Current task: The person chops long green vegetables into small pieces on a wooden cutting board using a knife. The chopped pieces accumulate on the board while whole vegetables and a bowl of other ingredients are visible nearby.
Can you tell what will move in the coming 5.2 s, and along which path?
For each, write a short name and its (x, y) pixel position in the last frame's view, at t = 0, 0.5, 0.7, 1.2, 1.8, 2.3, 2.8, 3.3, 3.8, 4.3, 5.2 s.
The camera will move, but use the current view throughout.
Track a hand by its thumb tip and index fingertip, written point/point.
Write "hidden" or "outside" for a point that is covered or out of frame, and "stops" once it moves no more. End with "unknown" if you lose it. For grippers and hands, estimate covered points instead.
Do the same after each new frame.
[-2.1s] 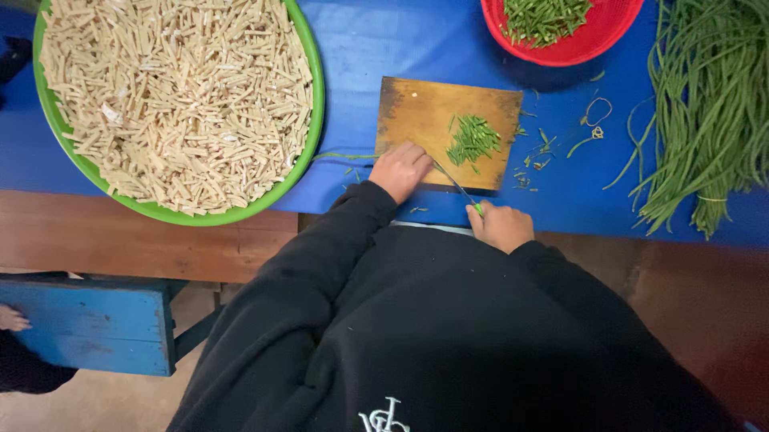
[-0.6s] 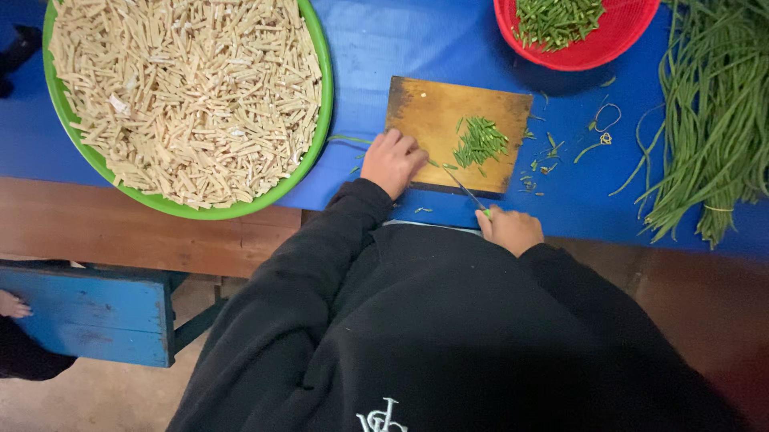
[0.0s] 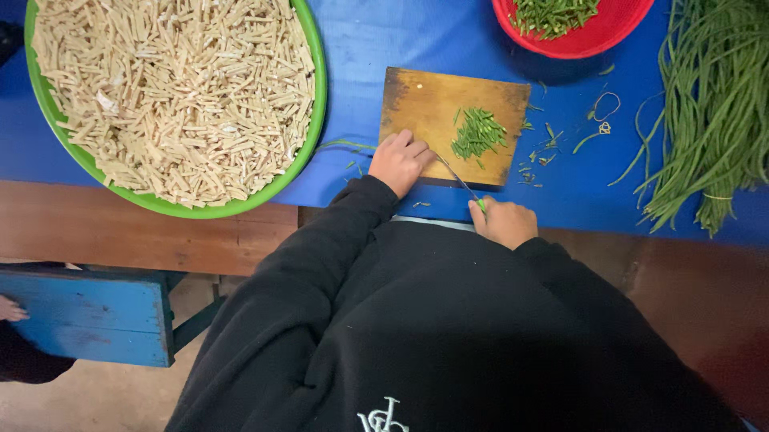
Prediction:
single long green bean: (377, 149) (383, 140) (384, 139) (386, 138) (381, 136) (379, 132) (380, 131) (384, 132) (390, 130) stops
left hand: (425, 162)/(431, 156) (422, 162)/(426, 154) (421, 162)/(425, 154) (415, 159)/(420, 153) (413, 160)/(420, 152) (416, 158)/(422, 152) (416, 157)/(424, 150) (416, 157)/(422, 152) (433, 162)/(435, 154) (433, 158)/(429, 153) (420, 150)/(418, 146)
right hand: (473, 204)/(486, 211) (473, 203)/(487, 208) (472, 197)/(487, 204) (471, 203)/(483, 211) (477, 202)/(492, 210) (468, 200)/(484, 212) (458, 196)/(471, 205) (477, 209)/(493, 214) (476, 201)/(490, 211) (471, 203)/(485, 210) (463, 196)/(478, 200)

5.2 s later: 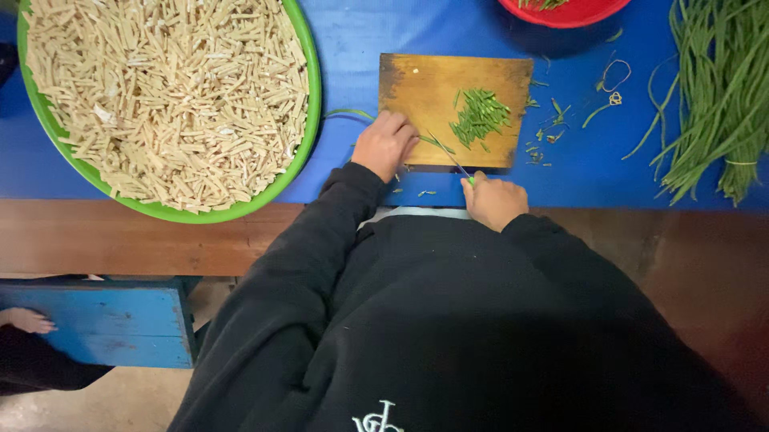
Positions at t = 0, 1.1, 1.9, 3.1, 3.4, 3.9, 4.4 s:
green-handled knife: (461, 169) (475, 178) (465, 172) (466, 175) (467, 174) (464, 176) (461, 172)
right hand: (465, 184)/(481, 187) (482, 193)/(498, 200) (472, 189)/(489, 197) (475, 194)/(490, 199) (476, 190)/(487, 201) (472, 191)/(489, 196) (466, 186)/(480, 193)

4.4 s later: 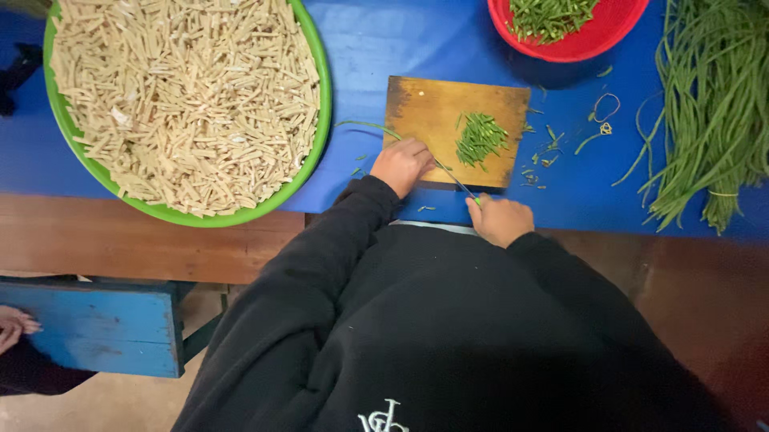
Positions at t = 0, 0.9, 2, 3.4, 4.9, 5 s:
green-handled knife: (464, 187) (485, 182) (496, 172) (471, 181) (469, 185) (465, 183)
single long green bean: (389, 132) (396, 148) (405, 157) (390, 148) stops
left hand: (430, 167)/(428, 158) (435, 170)/(438, 168) (443, 162)/(446, 158) (430, 164)/(426, 161) stops
right hand: (469, 201)/(481, 208) (488, 196)/(496, 209) (508, 185)/(519, 193) (484, 199)/(500, 200) (477, 202)/(493, 205) (475, 199)/(491, 202)

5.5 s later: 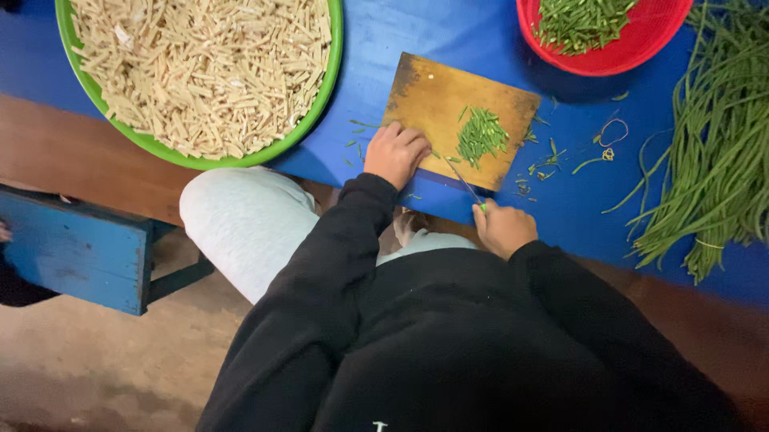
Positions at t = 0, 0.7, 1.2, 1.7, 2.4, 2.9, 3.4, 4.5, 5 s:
green-handled knife: (470, 190) (469, 187) (466, 184) (470, 188) (468, 182) (470, 184) (474, 190) (465, 180) (490, 180)
single long green bean: (401, 137) (403, 143) (405, 142) (402, 142) (407, 148) (404, 147) (415, 155) (414, 153) (425, 144)
right hand: (474, 207)/(488, 213) (473, 202)/(486, 208) (471, 201)/(484, 207) (479, 209)/(493, 214) (473, 199)/(488, 207) (476, 200)/(491, 207) (477, 206)/(491, 215) (469, 193)/(489, 201) (496, 202)/(508, 205)

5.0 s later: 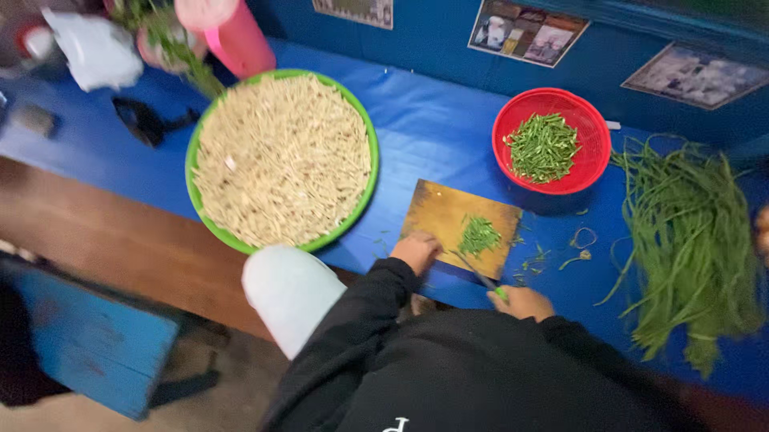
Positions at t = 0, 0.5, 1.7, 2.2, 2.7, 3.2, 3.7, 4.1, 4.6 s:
green-handled knife: (484, 280) hidden (462, 285) (461, 281) (471, 293) (469, 290) (458, 280) (460, 275) (482, 277)
left hand: (438, 254)/(441, 251) (453, 285)/(456, 283) (426, 261)/(425, 258) (427, 261)/(427, 258) (420, 261)/(425, 259) (424, 260)/(426, 259) (424, 260)/(423, 258) (423, 261)/(422, 259) (395, 240)/(400, 261)
right hand: (490, 296)/(501, 302) (518, 297)/(526, 301) (471, 301)/(481, 305) (471, 297)/(482, 301) (483, 314)/(493, 313) (478, 305)/(487, 306) (465, 294)/(475, 297) (467, 291)/(477, 295) (480, 288)/(488, 299)

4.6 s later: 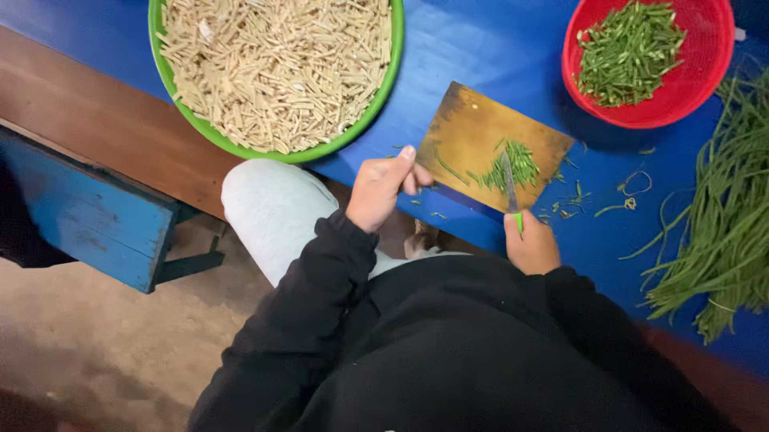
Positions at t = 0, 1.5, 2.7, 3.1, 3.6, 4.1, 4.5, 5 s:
green-handled knife: (512, 198) (478, 199) (487, 205) (480, 197) (484, 205) (477, 206) stops
left hand: (409, 152)/(414, 181) (449, 173)/(445, 169) (453, 171)/(453, 164) (447, 171)/(444, 167) stops
right hand: (507, 212)/(514, 223) (484, 219)/(496, 225) (495, 222)/(506, 227) (489, 217)/(503, 222) (490, 224)/(501, 230) (483, 224)/(495, 228) (483, 224)/(497, 232) (482, 223)/(495, 226)

